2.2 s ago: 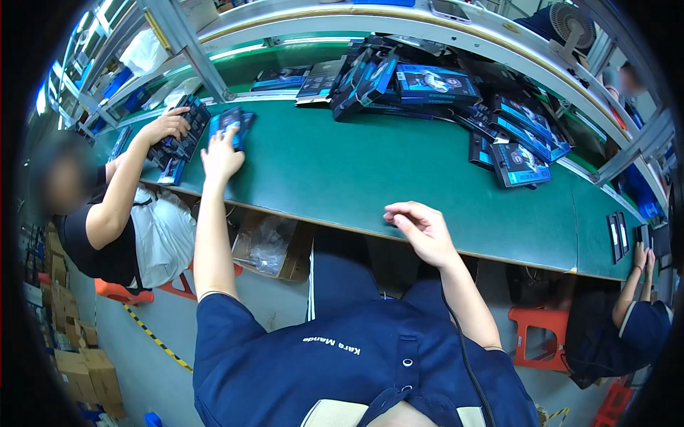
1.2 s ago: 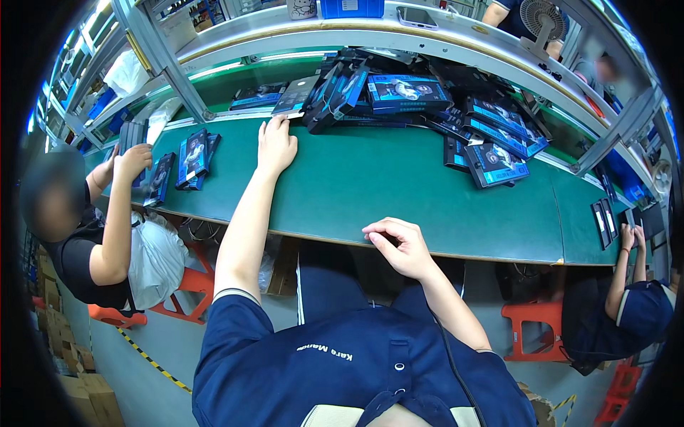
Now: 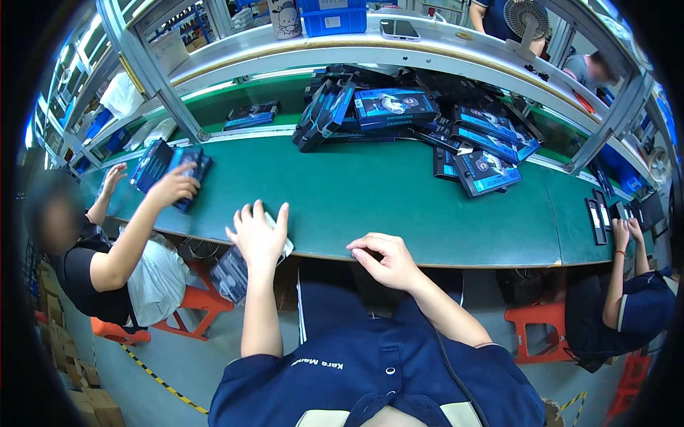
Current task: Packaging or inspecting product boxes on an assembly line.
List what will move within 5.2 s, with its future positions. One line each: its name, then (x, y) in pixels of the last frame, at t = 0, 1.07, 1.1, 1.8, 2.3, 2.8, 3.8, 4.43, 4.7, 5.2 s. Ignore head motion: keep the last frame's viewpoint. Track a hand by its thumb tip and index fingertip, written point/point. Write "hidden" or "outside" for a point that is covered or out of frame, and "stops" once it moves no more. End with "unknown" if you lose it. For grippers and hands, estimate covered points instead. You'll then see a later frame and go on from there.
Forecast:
blue and black product box: (244, 265) (402, 168) stops
blue and black product box: (251, 115) (233, 122) (231, 124) (244, 106) (240, 196) (407, 151) stops
left hand: (285, 209)/(260, 206) (274, 103)/(253, 96) (274, 101)/(255, 93) (260, 111)/(257, 99) (215, 208)/(212, 199) (353, 144)/(331, 122) (391, 170)/(392, 162) (392, 173)/(393, 168) stops
right hand: (357, 252)/(352, 248) (359, 257)/(358, 250) (356, 258)/(356, 250) (344, 257)/(355, 243) (360, 247)/(361, 243) (425, 200)/(419, 200) (416, 215)/(417, 215) (413, 219)/(414, 218) stops

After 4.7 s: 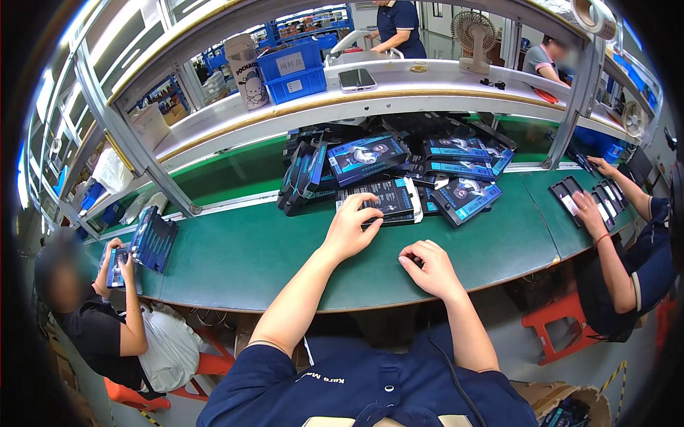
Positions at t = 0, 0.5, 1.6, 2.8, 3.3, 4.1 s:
blue and black product box: (385, 200) (385, 200) (385, 200) (385, 200) (378, 206) (422, 274)
black tray with foil pouch: hidden hidden hidden hidden (546, 207) (454, 257)
left hand: (379, 223)/(379, 216) (379, 225)/(379, 217) outside (391, 402)/(421, 393) (380, 231)/(390, 210) (427, 300)/(414, 235)
right hand: (403, 260)/(406, 259) (403, 260)/(405, 260) (402, 257)/(405, 256) (529, 223)/(541, 217) (553, 218)/(559, 226) (466, 260)/(465, 244)

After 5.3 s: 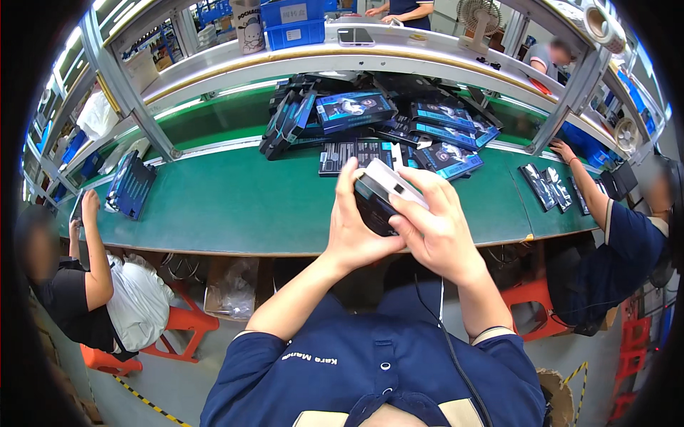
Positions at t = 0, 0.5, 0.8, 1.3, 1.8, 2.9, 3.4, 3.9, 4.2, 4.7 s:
blue and black product box: (358, 157) (358, 157) (358, 157) (358, 157) (333, 211) (387, 229) (369, 212) (373, 218) (378, 190) (370, 207)
blue and black product box: (383, 200) (361, 203) (362, 200) (339, 218) (234, 219) stops
black tray with foil pouch: (537, 187) (537, 187) (537, 187) (537, 187) (537, 187) (444, 216) (467, 181) (432, 186) hidden hidden
left hand: (407, 235)/(350, 160) (356, 181)/(334, 169) (359, 184)/(344, 179) (356, 241)/(319, 171) (344, 250)/(339, 209) (398, 259)/(408, 189) (388, 241)/(376, 147) (404, 243)/(379, 147) (414, 212)/(341, 152) (362, 186)/(345, 175)
right hand: (396, 220)/(398, 196) (382, 195)/(387, 185) (386, 188)/(405, 180) (331, 185)/(339, 154) (386, 223)/(386, 206) (464, 212)/(476, 191) (487, 192)/(515, 160) (443, 195)/(456, 149) (402, 202)/(405, 191) (388, 196)/(395, 190)

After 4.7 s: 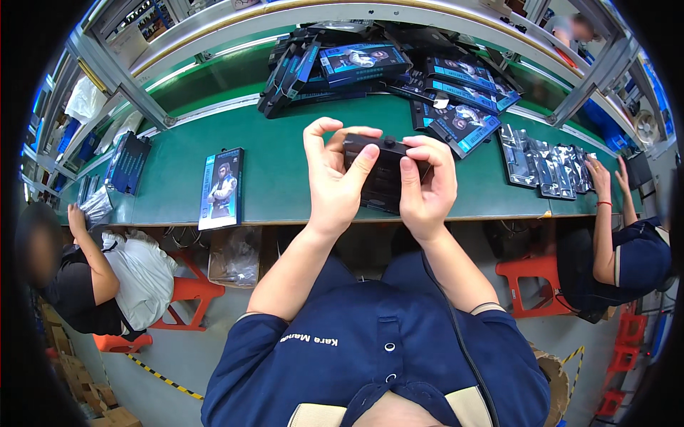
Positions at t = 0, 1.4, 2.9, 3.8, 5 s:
blue and black product box: (382, 171) (216, 175) stops
blue and black product box: (465, 126) (403, 215) (386, 192) (389, 158) (392, 170)
black tray with foil pouch: (517, 156) (514, 151) (467, 168) hidden hidden
left hand: (372, 145)/(351, 132) (380, 226)/(402, 204) (407, 224)/(409, 114) (431, 193)/(356, 122) (383, 179)/(360, 135)
right hand: (402, 159)/(411, 152) (500, 176)/(508, 166) (510, 164)/(537, 128) (419, 181)/(410, 164) (405, 162)/(436, 146)

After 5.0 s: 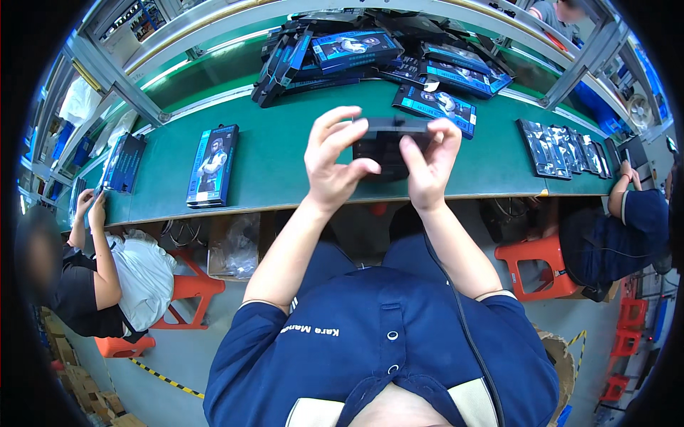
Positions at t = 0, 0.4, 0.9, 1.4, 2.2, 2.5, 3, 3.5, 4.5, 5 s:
blue and black product box: (389, 147) (219, 128) (209, 170) (209, 170) (209, 170) (209, 170) (209, 170) (209, 170) hidden hidden
blue and black product box: (436, 108) (431, 105) (400, 179) (367, 161) (389, 184) (406, 123) (388, 133) (357, 145) (207, 159) (207, 159)
blue and black product box: (355, 49) (355, 49) (355, 49) (355, 49) (355, 49) (355, 49) (355, 49) (355, 49) (382, 175) (344, 145)
black tray with foil pouch: (538, 148) (538, 148) (539, 143) (522, 184) (470, 158) hidden hidden hidden hidden hidden
black tray with foil pouch: hidden hidden hidden (558, 149) (558, 149) (558, 149) (558, 149) (558, 149) (522, 152) (515, 178)
left hand: (381, 156)/(357, 115) (254, 158)/(212, 122) (376, 223)/(390, 180) (390, 188)/(389, 140) (398, 219)/(394, 101) (426, 169)/(360, 80) (376, 120)/(355, 105) (367, 193)/(354, 122) (355, 202)/(365, 174) (364, 168)/(356, 122)
right hand: (401, 141)/(431, 124) (441, 107)/(455, 93) (517, 145)/(526, 144) (527, 192)/(545, 189) (490, 154)/(512, 103) (416, 145)/(425, 119) (401, 130)/(412, 116) (381, 116)/(389, 99) (512, 163)/(520, 161) (520, 188)/(545, 190)

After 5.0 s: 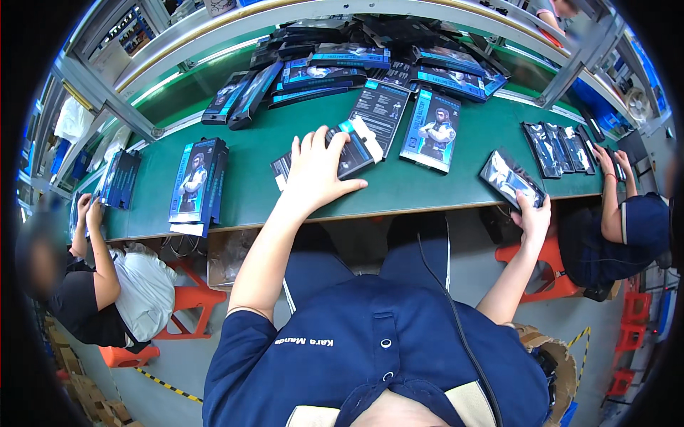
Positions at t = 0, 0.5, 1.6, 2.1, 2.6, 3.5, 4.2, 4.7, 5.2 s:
blue and black product box: (333, 157) (367, 173) (352, 176) (348, 174) (191, 175) (182, 191) stops
blue and black product box: (431, 129) (431, 129) (431, 129) (431, 129) (430, 129) (354, 189) (356, 196) (379, 194) (363, 170)
black tray with foil pouch: (512, 181) (431, 156) hidden hidden hidden hidden hidden hidden hidden
black tray with foil pouch: (542, 149) (542, 149) (542, 149) (542, 149) (542, 149) (524, 180) (436, 154) (349, 167) hidden
left hand: (355, 180)/(344, 133) (387, 207)/(365, 119) (352, 162)/(312, 143) (335, 170)/(311, 146) (216, 201)/(181, 169) (371, 212)/(372, 166) (378, 223)/(362, 130) (408, 214)/(343, 114) (365, 154)/(328, 139)
right hand: (518, 192)/(544, 191) (458, 157)/(463, 132) (369, 156)/(389, 112) (350, 183)/(387, 152) (408, 160)/(433, 130) (529, 189)/(546, 196) (482, 152)/(505, 120) (408, 173)/(432, 134) (385, 156)/(395, 138)

